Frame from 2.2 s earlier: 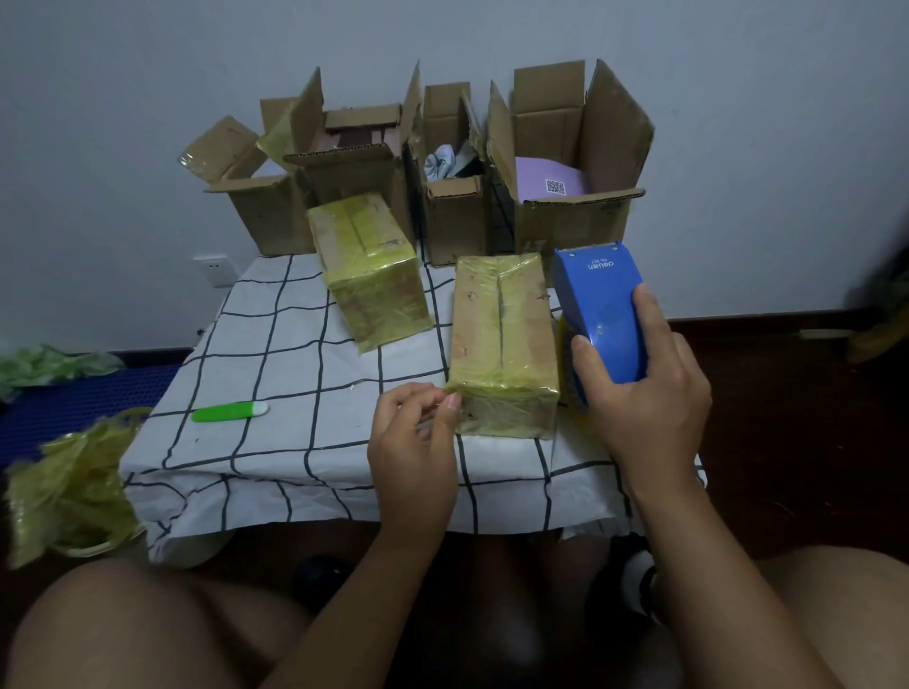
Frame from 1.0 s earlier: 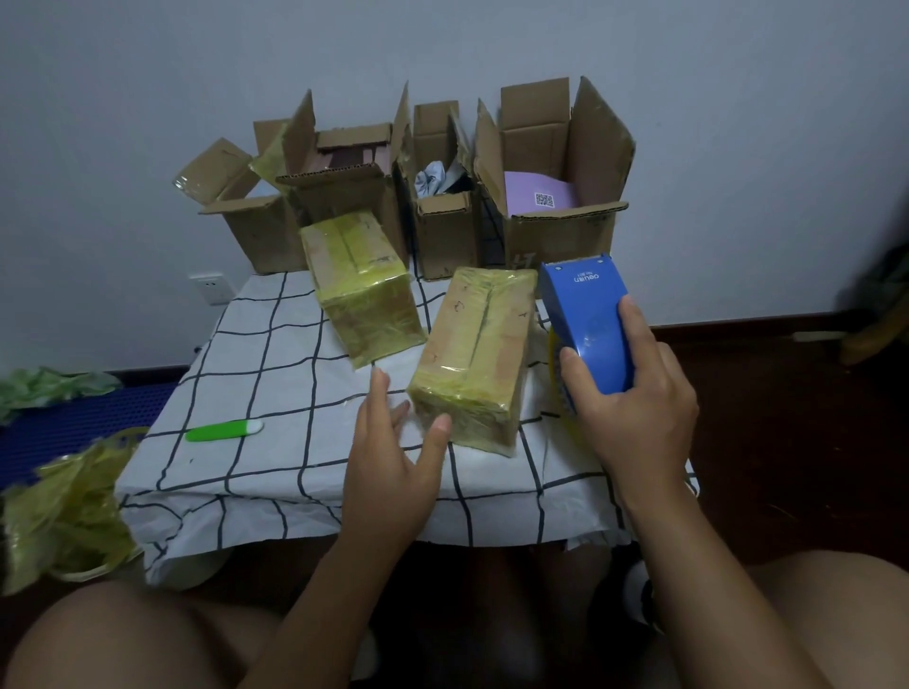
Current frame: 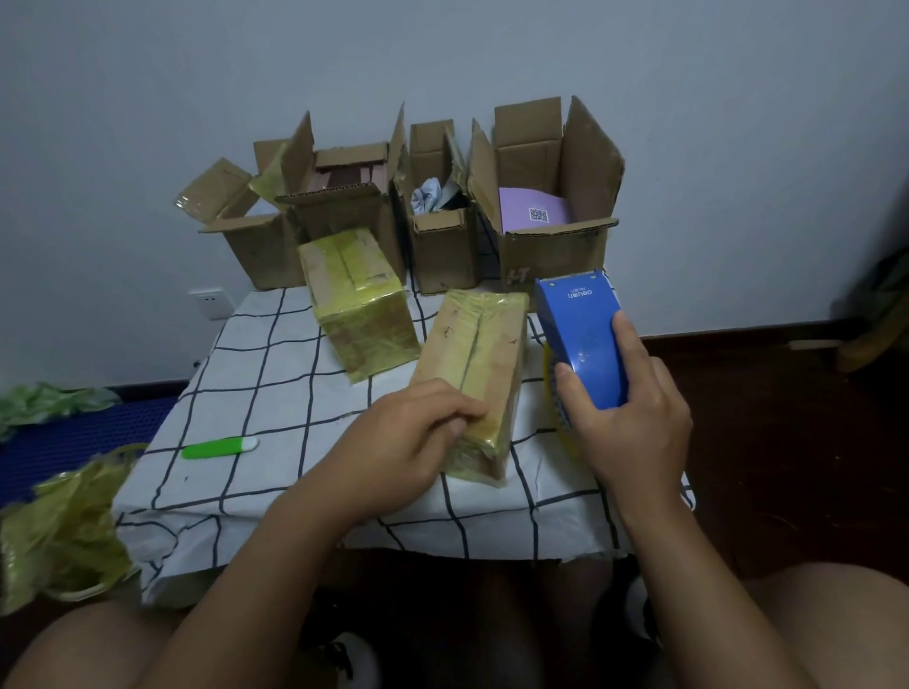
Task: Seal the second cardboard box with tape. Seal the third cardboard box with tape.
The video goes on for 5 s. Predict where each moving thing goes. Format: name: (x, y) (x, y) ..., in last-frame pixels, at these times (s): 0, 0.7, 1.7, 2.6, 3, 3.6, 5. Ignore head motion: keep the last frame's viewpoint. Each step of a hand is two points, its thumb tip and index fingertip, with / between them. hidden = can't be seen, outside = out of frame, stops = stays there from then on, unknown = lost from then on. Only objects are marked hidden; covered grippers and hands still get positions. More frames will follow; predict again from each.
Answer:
blue tape dispenser with yellow tape roll: (584, 345) (583, 344) (586, 346) (459, 286) (295, 203) (299, 200) outside
long cardboard box sealed with yellow tape: (470, 379) (474, 389) (476, 389) (255, 328) (214, 314) (252, 317) (250, 297)
left hand: (464, 421)/(489, 406) (511, 313)/(479, 291) (501, 318)/(475, 279) (190, 361)/(179, 299) (213, 321)/(184, 301) (256, 299)/(235, 284) outside
right hand: (570, 367)/(622, 314) (569, 369)/(621, 316) (571, 371)/(623, 319) (439, 309)/(503, 225) (278, 219)/(328, 131) (285, 217)/(324, 133) outside

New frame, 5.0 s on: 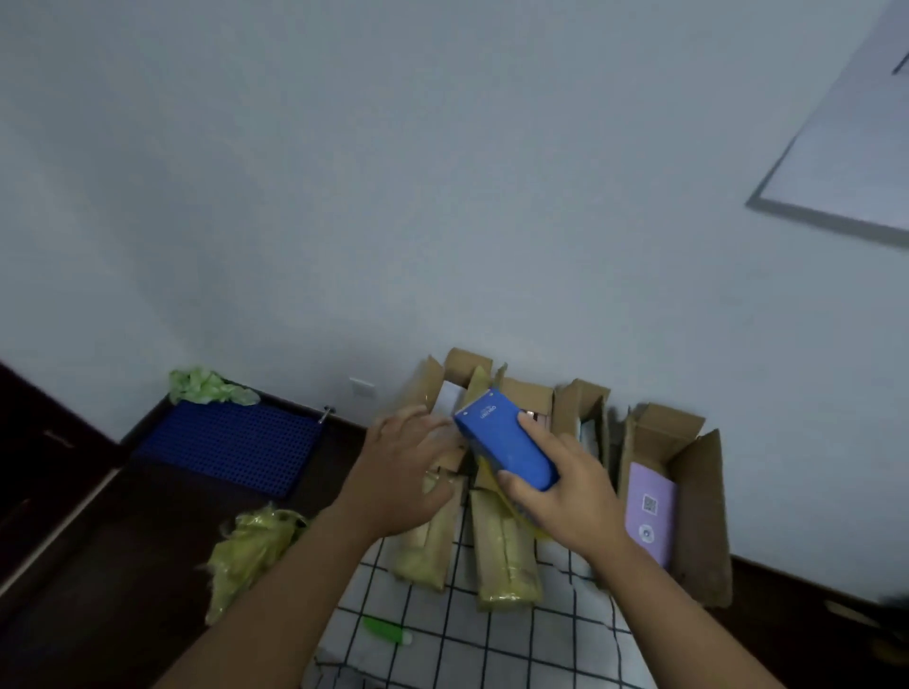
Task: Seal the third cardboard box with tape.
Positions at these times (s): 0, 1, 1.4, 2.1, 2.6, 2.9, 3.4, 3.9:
blue tape dispenser with yellow tape roll: (507, 443) (317, 399) (143, 406) (176, 351) (235, 359) (223, 391) (256, 454) (393, 438)
left hand: (444, 485)/(458, 440) (215, 468)/(229, 432) (14, 476)/(48, 437) (70, 359)/(117, 341) (195, 334)/(236, 331) (218, 356)/(262, 356) (256, 399)/(296, 401) (385, 396)/(411, 405)
right hand: (503, 477)/(518, 412) (308, 423)/(336, 367) (127, 434)/(162, 378) (154, 360)/(212, 331) (214, 358)/(269, 357) (203, 388)/(251, 402) (234, 446)/(285, 477) (376, 427)/(414, 462)

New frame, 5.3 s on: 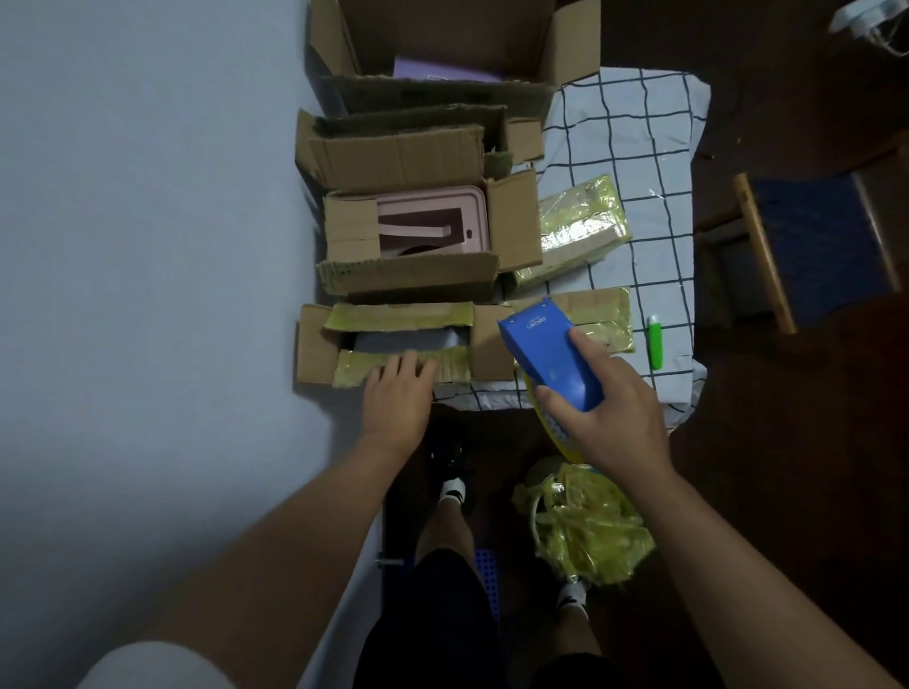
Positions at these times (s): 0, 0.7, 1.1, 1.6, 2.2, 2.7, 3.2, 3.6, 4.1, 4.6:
blue tape dispenser with yellow tape roll: (551, 361) (646, 377) outside outside outside outside outside outside outside outside
cardboard box with white shipping label: (403, 345) (434, 362) (590, 363) outside outside outside outside (788, 27) (580, 10) (588, 83)
left hand: (406, 410)/(421, 382) (463, 418)/(469, 391) (681, 425)/(651, 404) outside outside outside outside outside outside outside
right hand: (545, 391)/(575, 328) (636, 410)/(682, 331) outside outside outside outside outside outside outside outside

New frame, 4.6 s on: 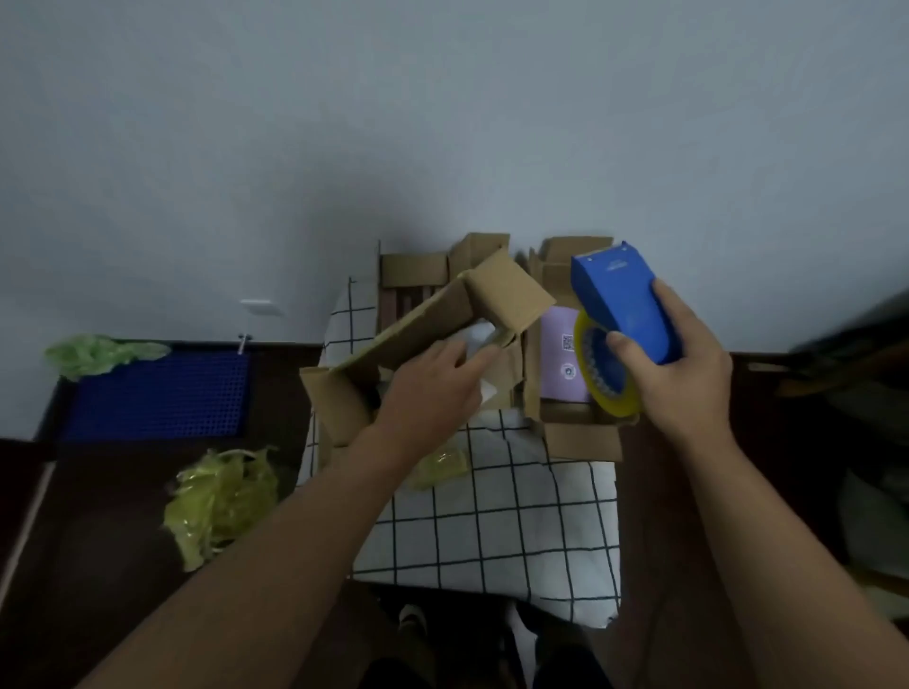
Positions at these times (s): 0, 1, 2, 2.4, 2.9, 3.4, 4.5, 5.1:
blue tape dispenser with yellow tape roll: (621, 317) (576, 479) (604, 605) (594, 583) (587, 600) (582, 609) (562, 641) (550, 635)
cardboard box with white shipping label: (426, 362) (418, 526) (465, 655) (463, 636) (465, 688) outside (458, 647) (459, 651)
left hand: (480, 383)/(489, 351) (455, 447)/(491, 426) (491, 611)/(504, 578) (508, 614)/(485, 552) (503, 625)/(494, 599) (498, 646)/(485, 638) (488, 634)/(486, 539) (499, 635)/(490, 557)
right hand: (613, 334)/(659, 281) (567, 487)/(608, 467) (596, 611)/(628, 596) (586, 588)/(616, 573) (579, 606)/(607, 587) (574, 617)/(604, 597) (555, 653)/(584, 633) (545, 647)/(573, 624)

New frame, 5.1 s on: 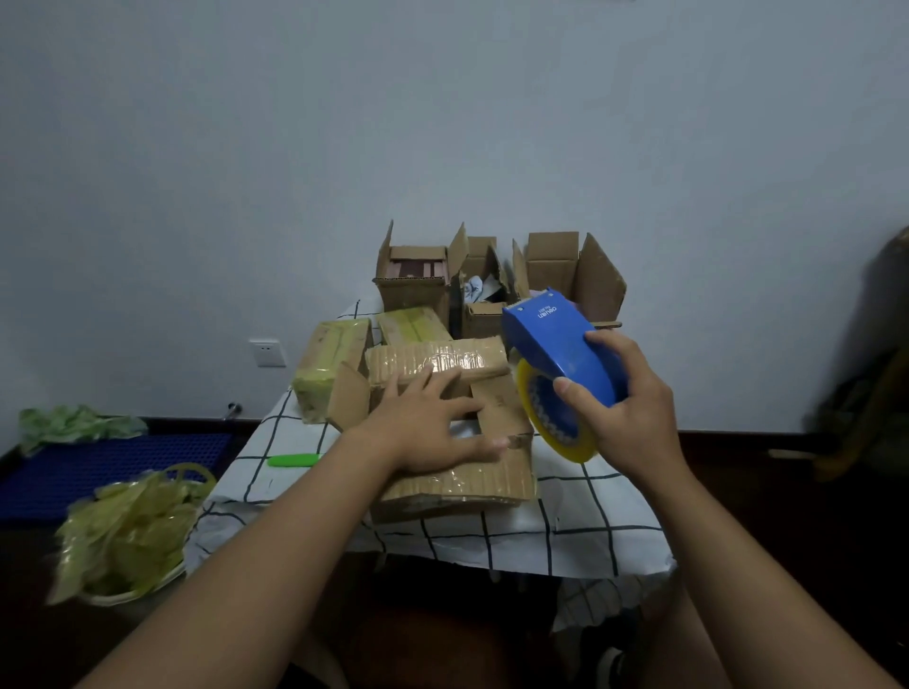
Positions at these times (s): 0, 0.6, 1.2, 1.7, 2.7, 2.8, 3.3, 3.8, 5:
blue tape dispenser with yellow tape roll: (561, 362) (561, 358) (582, 360) (585, 365) (574, 323) (580, 310) (482, 340) (473, 343) (475, 336)
cardboard box with white shipping label: (447, 433) (439, 447) (442, 457) (448, 451) (455, 453) (471, 450) (473, 449) (467, 444) (467, 444)
left hand: (502, 444)/(487, 398) (439, 400)/(409, 346) (428, 408)/(437, 362) (464, 423)/(486, 400) (463, 465)/(451, 390) (477, 463)/(460, 390) (456, 427)/(439, 381) (404, 341)/(424, 356) (418, 352)/(438, 346)
right hand: (557, 381)/(584, 333) (551, 377)/(586, 331) (577, 376)/(612, 332) (577, 382)/(616, 338) (572, 339)/(603, 291) (581, 325)/(607, 274) (489, 346)/(495, 295) (488, 342)/(478, 303) (505, 328)/(487, 295)

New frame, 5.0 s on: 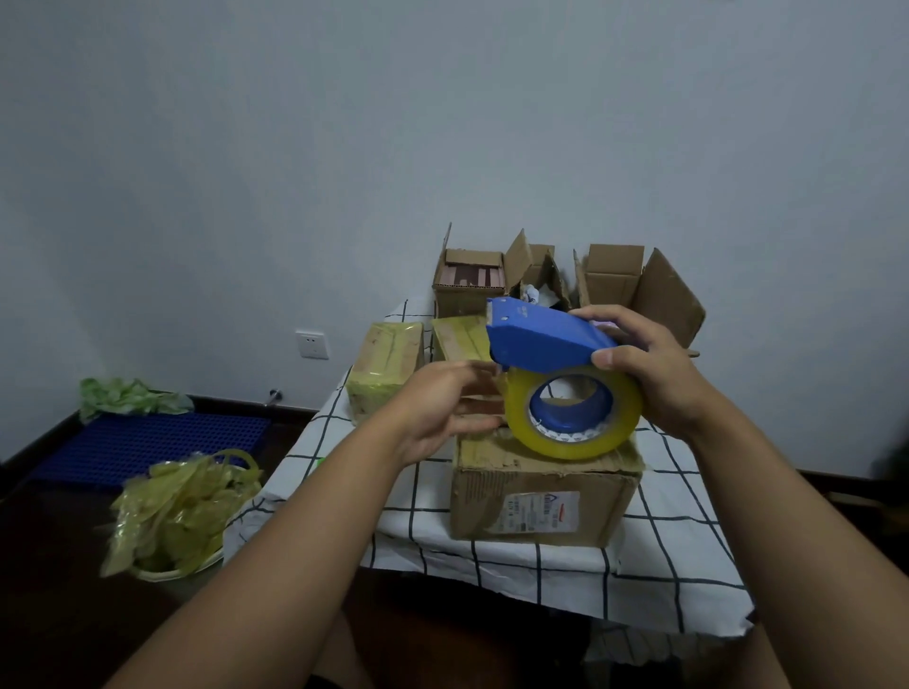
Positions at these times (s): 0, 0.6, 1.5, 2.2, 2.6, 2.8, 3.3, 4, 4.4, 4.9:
blue tape dispenser with yellow tape roll: (557, 362) (556, 360) (541, 370) (557, 330) (543, 370) (536, 375) (564, 377) (574, 380) stops
left hand: (490, 372)/(510, 367) (482, 372)/(500, 362) (451, 363)/(471, 354) (460, 354)/(472, 349) (451, 385)/(462, 376) (449, 392)/(464, 385) (399, 404)/(402, 405) (438, 438)/(440, 441) (448, 448)/(430, 434) (511, 446)/(457, 400)
right hand: (595, 359)/(570, 319) (597, 357)/(569, 319) (573, 359)/(549, 320) (581, 322)/(555, 278) (560, 364)/(536, 323) (542, 377)/(533, 331) (570, 367)/(544, 325) (591, 367)/(567, 328) (588, 367)/(562, 329) (582, 367)/(566, 328)

